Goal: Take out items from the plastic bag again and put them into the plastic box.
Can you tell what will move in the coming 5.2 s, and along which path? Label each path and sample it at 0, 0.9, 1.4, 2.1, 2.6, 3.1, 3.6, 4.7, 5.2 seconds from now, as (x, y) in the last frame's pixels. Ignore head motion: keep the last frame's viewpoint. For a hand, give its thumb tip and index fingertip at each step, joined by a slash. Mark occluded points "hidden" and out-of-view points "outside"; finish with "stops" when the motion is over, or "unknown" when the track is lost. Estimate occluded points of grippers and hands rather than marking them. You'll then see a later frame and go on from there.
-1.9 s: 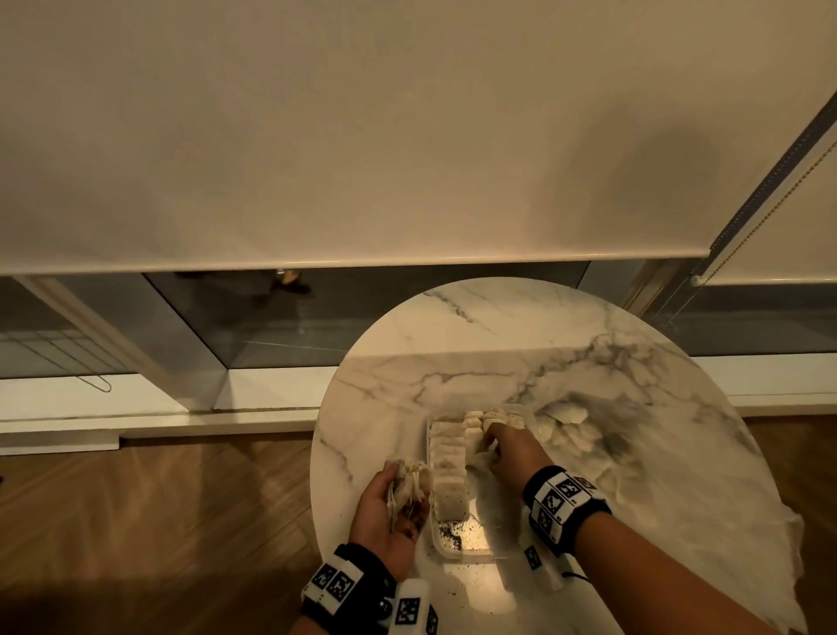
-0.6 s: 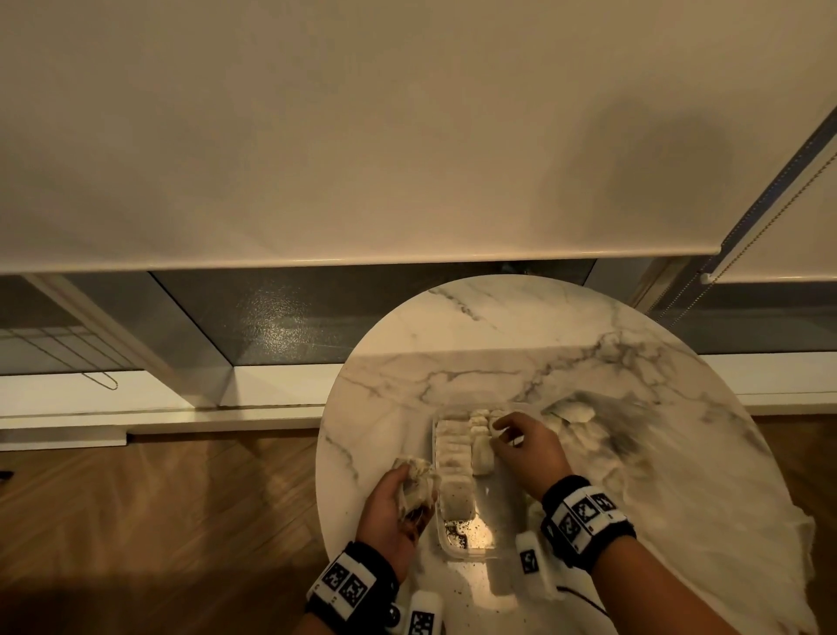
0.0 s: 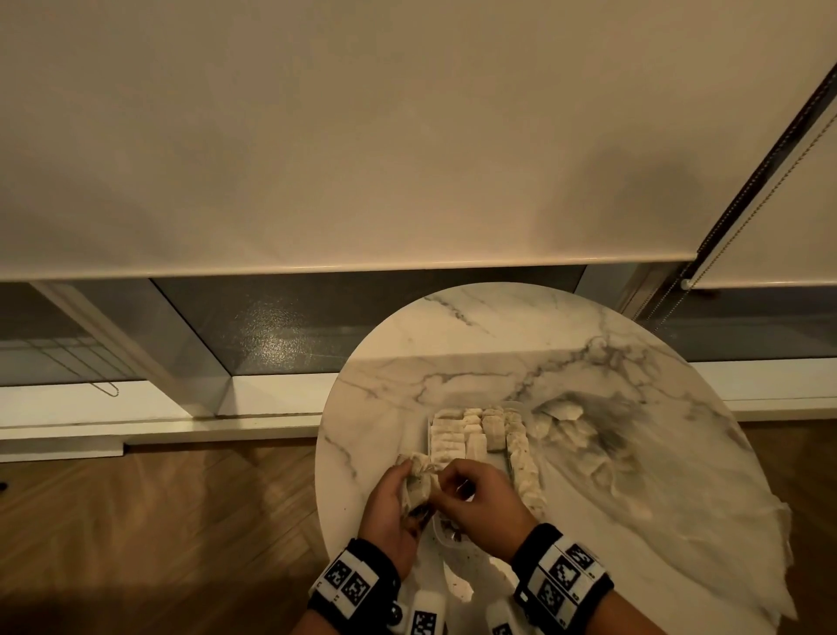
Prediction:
bunch of white sachets: (417, 486) (422, 501) (425, 505) (415, 500) (412, 501) (415, 499) (423, 489) (412, 496) (412, 497)
white sachet: hidden (486, 465) (498, 461) (498, 452) (498, 450) (495, 443) stops
white sachet: hidden hidden hidden hidden hidden hidden hidden (459, 480) (505, 452)
left hand: (416, 462)/(435, 462) (420, 483)/(431, 489) (422, 486)/(434, 492) (412, 482)/(420, 486) (408, 482)/(415, 487) (411, 480)/(418, 487) (421, 471)/(433, 476) (404, 476)/(416, 479) (407, 478)/(417, 481)
right hand: (427, 493)/(437, 498) (489, 488)/(478, 458) (491, 458)/(493, 460) (497, 441)/(502, 447) (501, 443)/(501, 448) (514, 431)/(504, 432) (464, 469)/(465, 480) (468, 491)/(466, 466) (507, 457)/(492, 428)

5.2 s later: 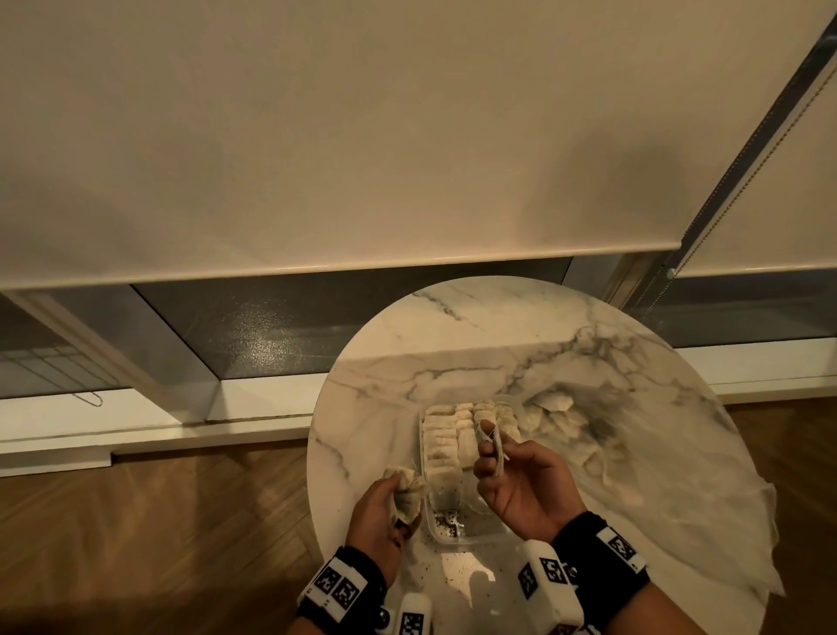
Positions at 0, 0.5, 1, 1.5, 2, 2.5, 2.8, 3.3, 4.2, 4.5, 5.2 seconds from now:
bunch of white sachets: (405, 495) (407, 495) (404, 495) (408, 489) (409, 487) (433, 489) (441, 502) (410, 515) (416, 525) (417, 519) (425, 504)
white sachet: (494, 448) (493, 462) (489, 472) (490, 444) stops
white sachet: hidden hidden hidden hidden hidden (443, 466) (448, 472) (457, 478) (452, 498) (449, 502) (450, 492)
left hand: (400, 477)/(410, 479) (403, 479)/(412, 481) (398, 477)/(409, 478) (401, 471)/(412, 473) (403, 467)/(415, 468) (436, 460)/(455, 462) (445, 473)/(460, 479) (419, 511)/(434, 501) (407, 517)/(431, 510) (426, 508)/(439, 504) (450, 487)/(450, 493)
right hand: (498, 452)/(482, 423) (485, 457)/(489, 458) (489, 471)/(485, 468) (505, 433)/(495, 438) (504, 421)/(496, 419) (440, 474)/(440, 459) (446, 472)/(445, 473) (462, 477)/(463, 476) (449, 498)/(447, 484) (447, 495)/(446, 487) (452, 485)/(452, 475)

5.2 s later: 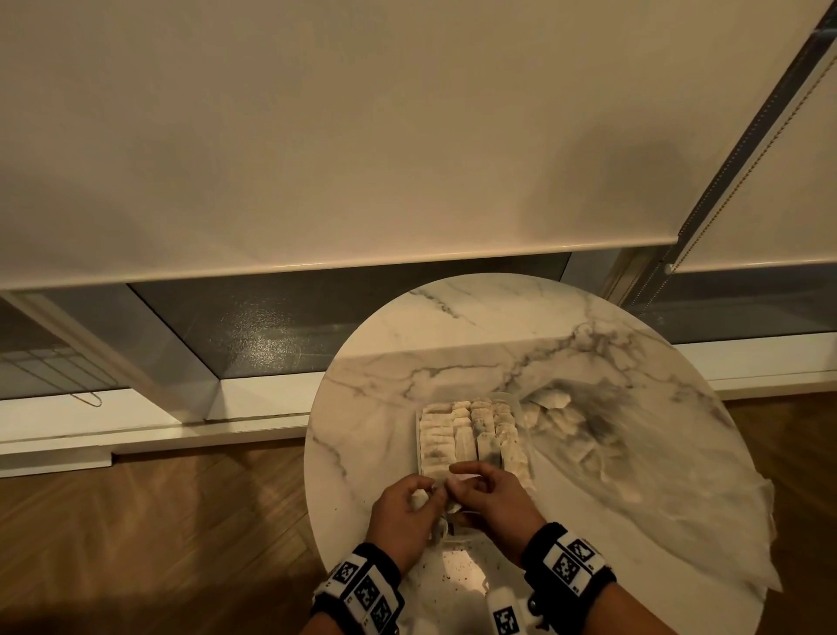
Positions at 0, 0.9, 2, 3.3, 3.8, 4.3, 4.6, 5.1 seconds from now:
bunch of white sachets: (421, 501) (422, 501) (428, 495) (429, 518) (422, 495) (422, 489) stops
white sachet: (446, 490) (491, 471) (489, 453) (488, 447) (488, 447) (488, 447) (488, 447) hidden
white sachet: hidden hidden hidden (450, 494) (451, 492) (452, 496) (489, 473) (491, 463)
left hand: (445, 485)/(446, 490) (430, 482)/(436, 479) (436, 477)/(442, 470) (444, 486)/(448, 489) (447, 484)/(449, 481) (447, 479)/(446, 474) (438, 474)/(438, 468) (432, 463)/(433, 460)
right hand: (448, 483)/(448, 473) (497, 466)/(485, 463) (496, 439)/(492, 430) (455, 488)/(461, 484) (453, 488)/(452, 479) (457, 487)/(457, 488) (489, 471)/(492, 472) (501, 445)/(490, 446)

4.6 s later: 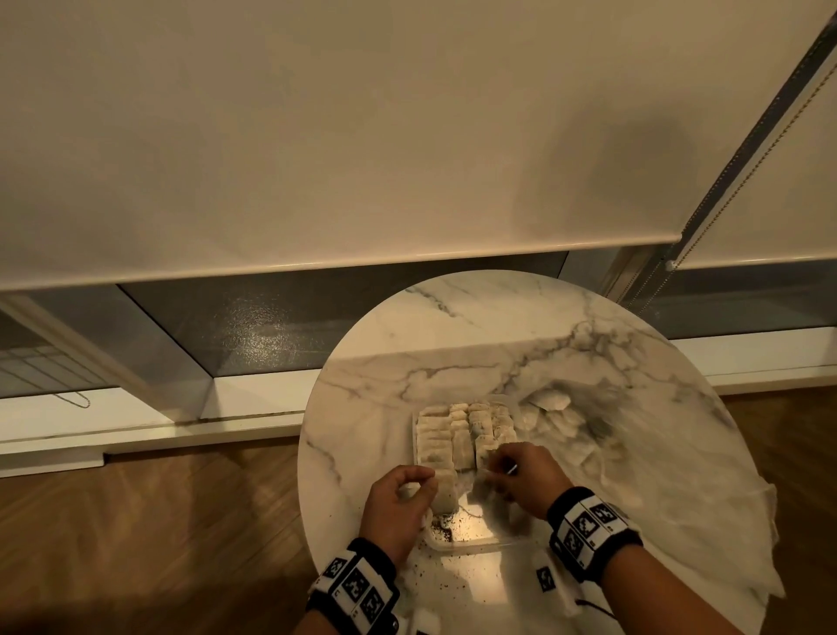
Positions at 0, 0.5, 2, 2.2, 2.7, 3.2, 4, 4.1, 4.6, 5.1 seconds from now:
bunch of white sachets: (412, 494) (415, 494) (436, 518) (431, 513) hidden hidden hidden hidden hidden hidden
white sachet: (488, 479) (489, 467) (487, 459) (487, 459) (487, 459) (487, 459) (487, 459) (487, 459) (487, 459) hidden
white sachet: hidden hidden (469, 506) (468, 516) (477, 515) (486, 496) (458, 478) (455, 479) (489, 496) (493, 484)
white sachet: hidden hidden hidden hidden (433, 515) (412, 500) (425, 481) (425, 480) (417, 482) (412, 481)
left hand: (435, 482)/(435, 476) (429, 471)/(430, 467) (450, 504)/(447, 488) (457, 509)/(447, 491) (435, 491)/(437, 479) (409, 473)/(414, 462) (447, 468)/(446, 468) (450, 471)/(449, 468) (437, 468)/(441, 466) (430, 467)/(436, 467)
right hand: (487, 477)/(490, 478) (499, 449)/(488, 450) (481, 505)/(480, 508) (476, 515)/(478, 506) (481, 501)/(482, 501) (494, 483)/(487, 476) (470, 481)/(466, 467) (465, 476)/(466, 459) (487, 487)/(493, 493) (495, 473)/(493, 475)

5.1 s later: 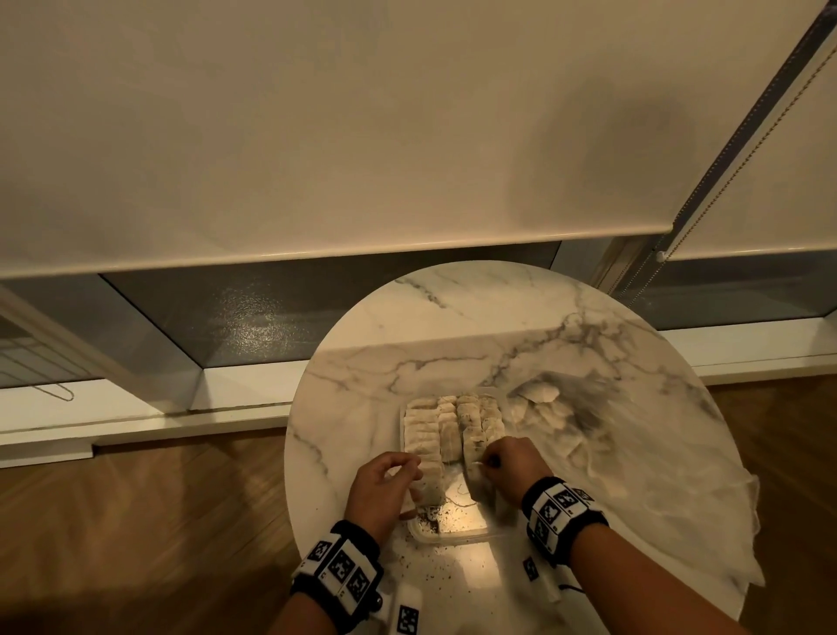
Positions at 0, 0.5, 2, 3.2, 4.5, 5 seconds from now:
white sachet: (398, 475) (412, 482) (477, 479) hidden (485, 477) (483, 482)
left hand: (416, 461)/(422, 460) (414, 487)/(414, 445) (445, 483)/(449, 477) (441, 484)/(446, 478) (456, 493)/(461, 487) (501, 520)/(503, 514)
right hand: (482, 466)/(481, 467) (477, 450)/(473, 449) (483, 469)/(480, 464) (451, 433)/(448, 433) (493, 465)/(485, 457) (516, 504)/(501, 496)

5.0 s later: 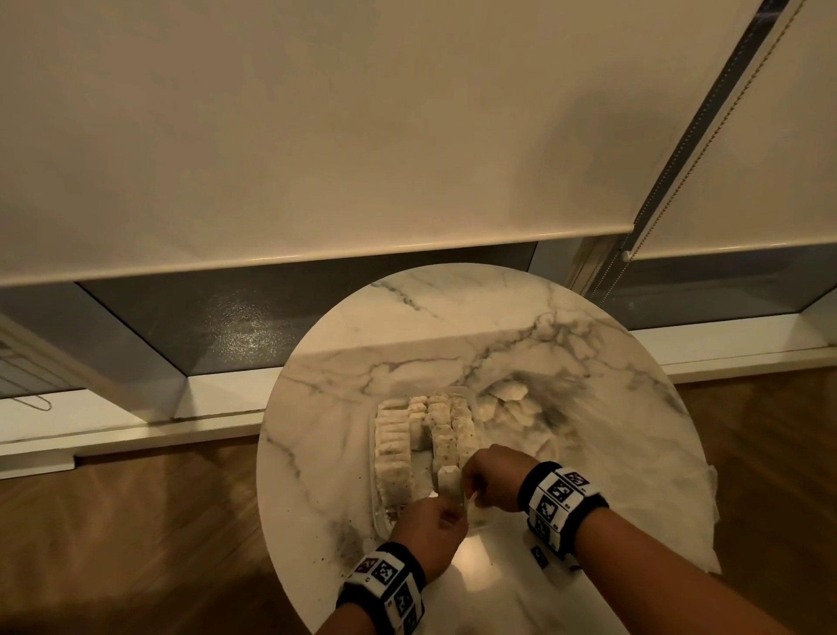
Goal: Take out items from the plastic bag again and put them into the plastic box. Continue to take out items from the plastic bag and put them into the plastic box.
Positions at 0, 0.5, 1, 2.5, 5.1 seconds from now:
translucent plastic bag: (608, 458) (608, 458) (608, 458) (608, 458) (600, 397)
left hand: (464, 516)/(468, 510) (466, 514)/(467, 503) (442, 442)/(427, 422) (480, 516)/(475, 499) (551, 427)/(566, 373)
right hand: (481, 500)/(467, 493) (478, 494)/(462, 488) (483, 496)/(495, 465) (591, 512)/(595, 507) (545, 422)/(543, 390)

